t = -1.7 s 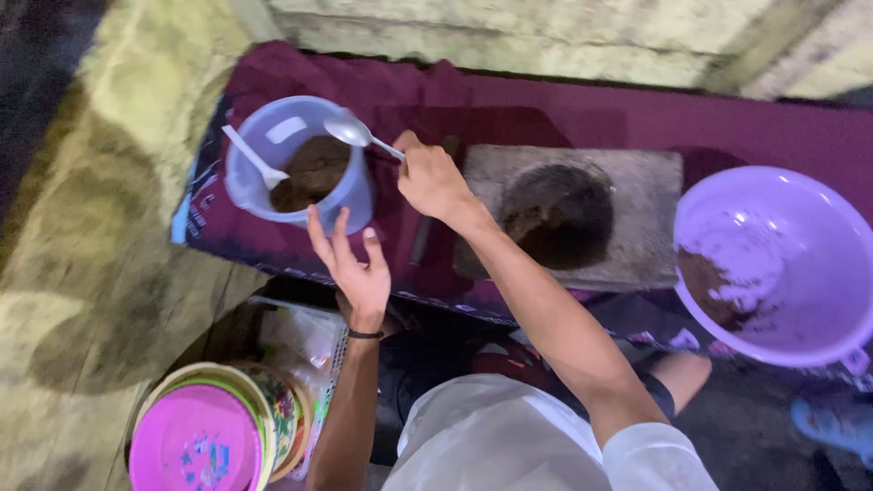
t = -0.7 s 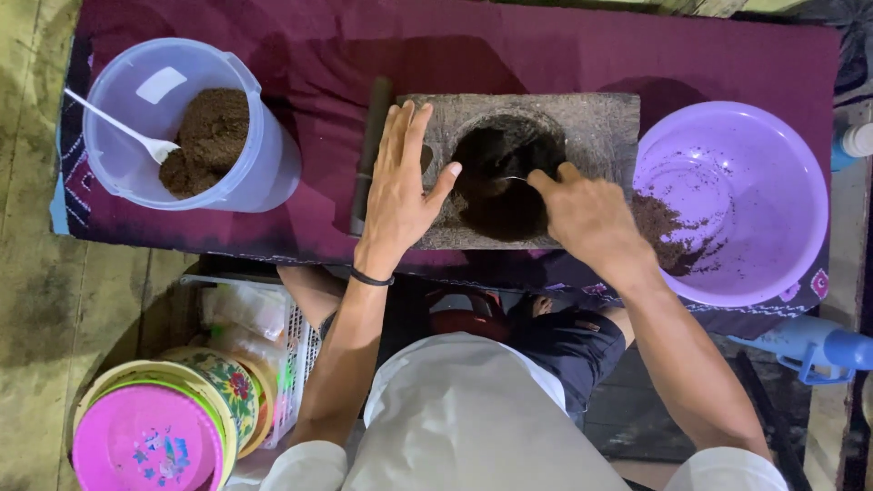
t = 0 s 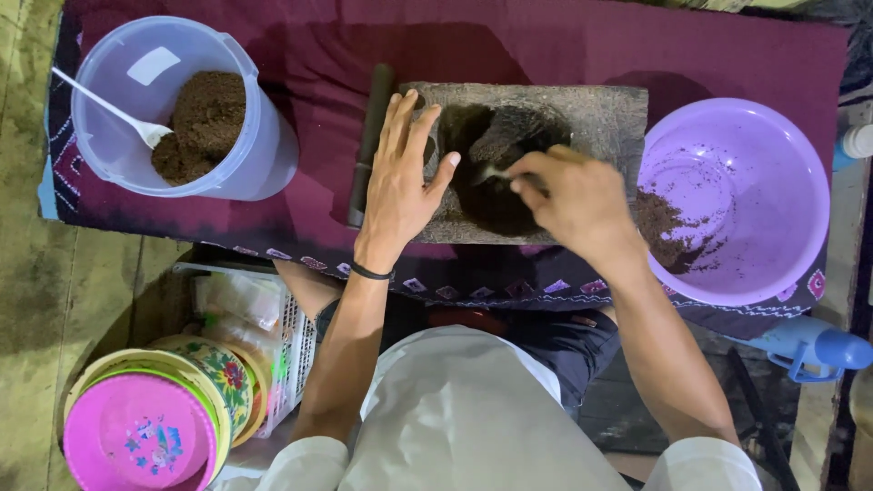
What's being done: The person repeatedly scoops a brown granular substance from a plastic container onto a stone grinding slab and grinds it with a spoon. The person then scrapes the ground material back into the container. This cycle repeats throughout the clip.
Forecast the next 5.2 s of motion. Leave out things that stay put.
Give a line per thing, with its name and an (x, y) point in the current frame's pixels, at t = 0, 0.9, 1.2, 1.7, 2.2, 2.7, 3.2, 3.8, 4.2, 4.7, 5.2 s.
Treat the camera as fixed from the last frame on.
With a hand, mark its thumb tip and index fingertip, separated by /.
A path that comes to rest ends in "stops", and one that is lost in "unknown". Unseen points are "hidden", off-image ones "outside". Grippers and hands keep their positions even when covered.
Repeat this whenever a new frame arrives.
metal spoon: (502, 175) (500, 168) (510, 156) (513, 172) (524, 193) (538, 163) (532, 186) (543, 173) (536, 195) (525, 206) (527, 213)
left hand: (457, 153)/(439, 107) (443, 148)/(440, 115) (443, 147)/(441, 115) (446, 149)/(443, 119) (448, 150)/(442, 122) stops
right hand: (518, 186)/(516, 173) (510, 171)/(505, 177) (526, 155)/(516, 154) (524, 171)/(515, 178) (537, 189)/(529, 193) (548, 169)/(539, 157) (558, 186)/(544, 183) (572, 195)/(570, 196) (568, 208)/(551, 200) (549, 213)/(545, 216) (554, 215)/(539, 208)

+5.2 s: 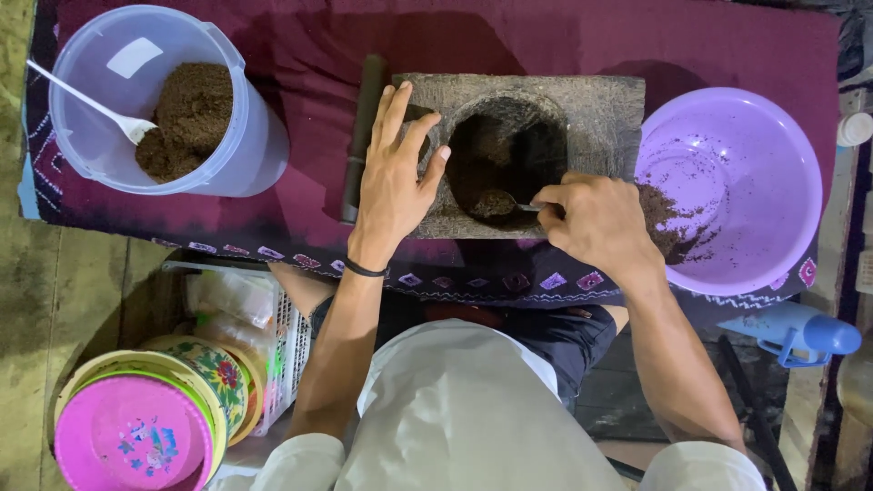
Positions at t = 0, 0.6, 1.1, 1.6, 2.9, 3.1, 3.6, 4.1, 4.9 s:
metal spoon: (525, 207) (529, 210) (558, 177) (583, 158) (416, 110) (306, 93) (193, 98) (194, 94) (204, 93)
left hand: (444, 146)/(438, 121) (444, 147)/(440, 120) (452, 143)/(439, 114) (449, 120)/(474, 85) (316, 86)/(355, 54) (199, 94)/(225, 54) (33, 113)/(26, 88) (26, 132)/(17, 107) (66, 114)/(66, 93)
right hand: (553, 209)/(537, 202) (553, 210)/(541, 208) (590, 181)/(574, 169) (623, 151)/(596, 159) (443, 86)/(436, 104) (311, 65)/(325, 76) (212, 78)/(212, 94) (225, 85)/(213, 84) (252, 107)/(240, 91)

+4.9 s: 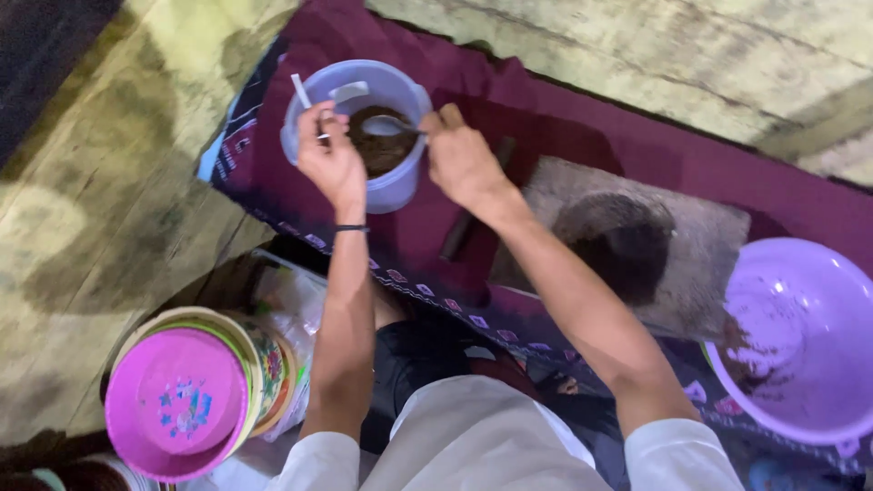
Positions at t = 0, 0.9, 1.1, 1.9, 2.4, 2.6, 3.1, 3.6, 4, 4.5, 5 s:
metal spoon: (406, 128) (658, 225) (634, 228) (639, 248) (612, 244) (613, 249) (629, 261) (619, 241) (636, 249) (603, 252) (593, 250)
left hand: (323, 116)/(331, 103) (546, 212)/(562, 179) (553, 217)/(564, 185) (562, 219)/(563, 194) stops
right hand: (435, 147)/(430, 133) (676, 251)/(668, 233) (656, 253)/(642, 238) (671, 268)/(652, 256) (641, 276)/(623, 254) (648, 283)/(626, 262) (658, 283)/(644, 273) (643, 265)/(630, 246) (668, 274)/(656, 258) (624, 277)/(604, 265) (606, 269)/(598, 268)

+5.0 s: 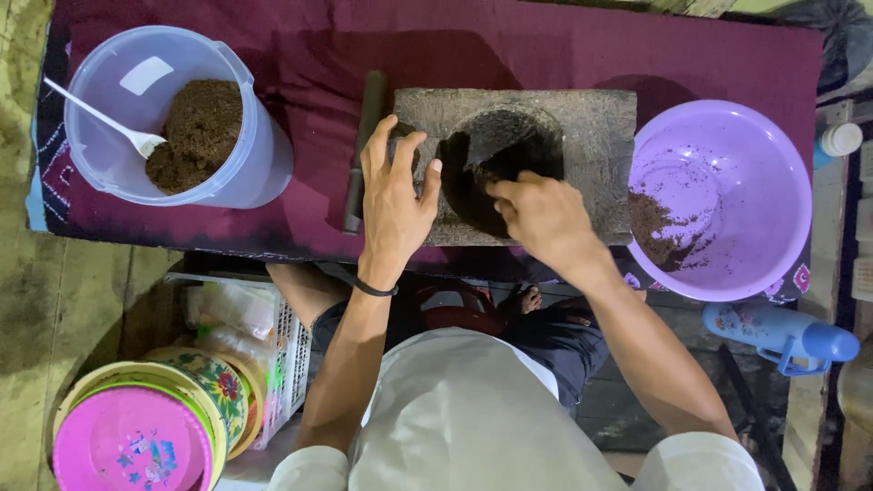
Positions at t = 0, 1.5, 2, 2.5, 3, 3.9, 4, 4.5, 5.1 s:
metal spoon: (484, 183) (526, 197) (515, 207) (518, 219) (521, 220) (580, 176) (586, 170) (564, 153) (324, 116)
left hand: (433, 163)/(423, 137) (433, 164)/(424, 138) (435, 163)/(424, 139) (433, 164)/(424, 139) (436, 165)/(424, 141) (471, 136)/(476, 104) (464, 119)/(486, 95) (450, 95)/(506, 88) (193, 90)/(237, 50)
right hand: (502, 201)/(495, 201) (553, 220)/(566, 225) (541, 222)/(541, 226) (547, 222)/(534, 221) (549, 223)/(536, 218) (619, 173)/(603, 180) (624, 165)/(611, 171) (606, 142)/(587, 147) (343, 91)/(344, 91)

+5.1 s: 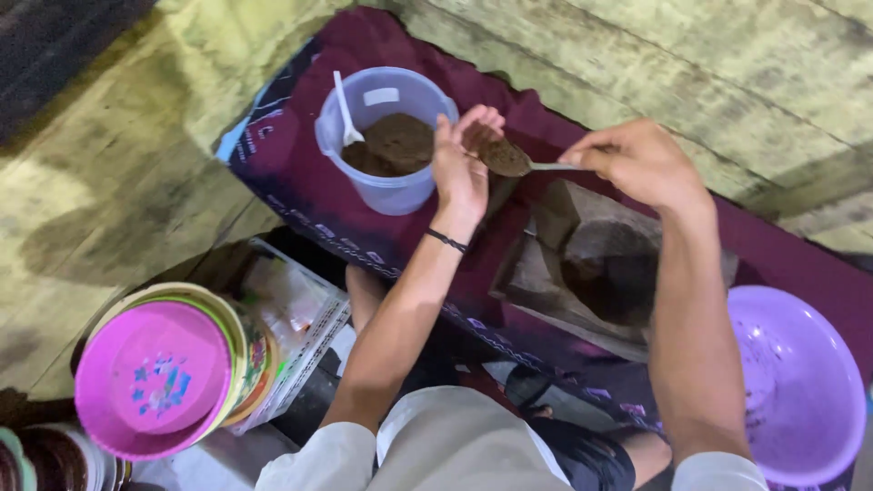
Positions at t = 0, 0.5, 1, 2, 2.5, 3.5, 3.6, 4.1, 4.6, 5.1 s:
metal spoon: (543, 166) (437, 141) (450, 130) (639, 237) (628, 259) (619, 288) (608, 298) (624, 287) (623, 296) (611, 303)
left hand: (439, 117)/(481, 107) (361, 102)/(365, 89) (370, 102)/(376, 97) (456, 128)/(464, 125) (559, 228)/(580, 196) (567, 233)/(578, 210) (567, 233)/(578, 210) (574, 234)/(580, 209) (588, 246)/(592, 207) (591, 246)/(593, 208)
right hand: (571, 156)/(565, 157) (452, 150)/(443, 139) (468, 148)/(472, 151) (654, 281)/(639, 259) (638, 274)/(639, 285) (647, 307)/(640, 314) (634, 305)/(632, 315) (661, 310)/(654, 320) (649, 306)/(645, 318) (642, 310)/(638, 315)

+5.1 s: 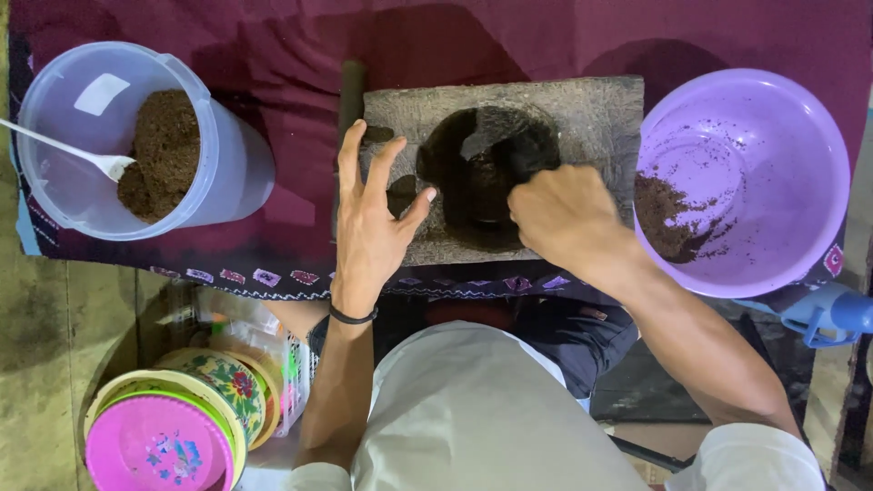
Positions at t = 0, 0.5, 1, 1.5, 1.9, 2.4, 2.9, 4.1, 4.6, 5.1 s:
metal spoon: (502, 222) (505, 222) (496, 228) (504, 206) (492, 200) (501, 179) (507, 180) (503, 170) (501, 147) (501, 183)
left hand: (430, 188)/(404, 141) (430, 191)/(403, 143) (428, 192)/(400, 146) (427, 194)/(400, 149) (429, 193)/(401, 150) (427, 196)/(399, 151) (429, 192)/(400, 148) (416, 192)/(395, 151) (417, 190)/(397, 150) (402, 187)/(395, 151)
right hand: (537, 217)/(538, 221) (538, 224)/(540, 225) (535, 233)/(528, 243) (546, 227)/(542, 234) (507, 215)/(498, 193) (540, 190)/(532, 186) (543, 196)/(548, 213) (540, 196)/(534, 198) (536, 166)/(533, 165) (543, 213)/(537, 240)

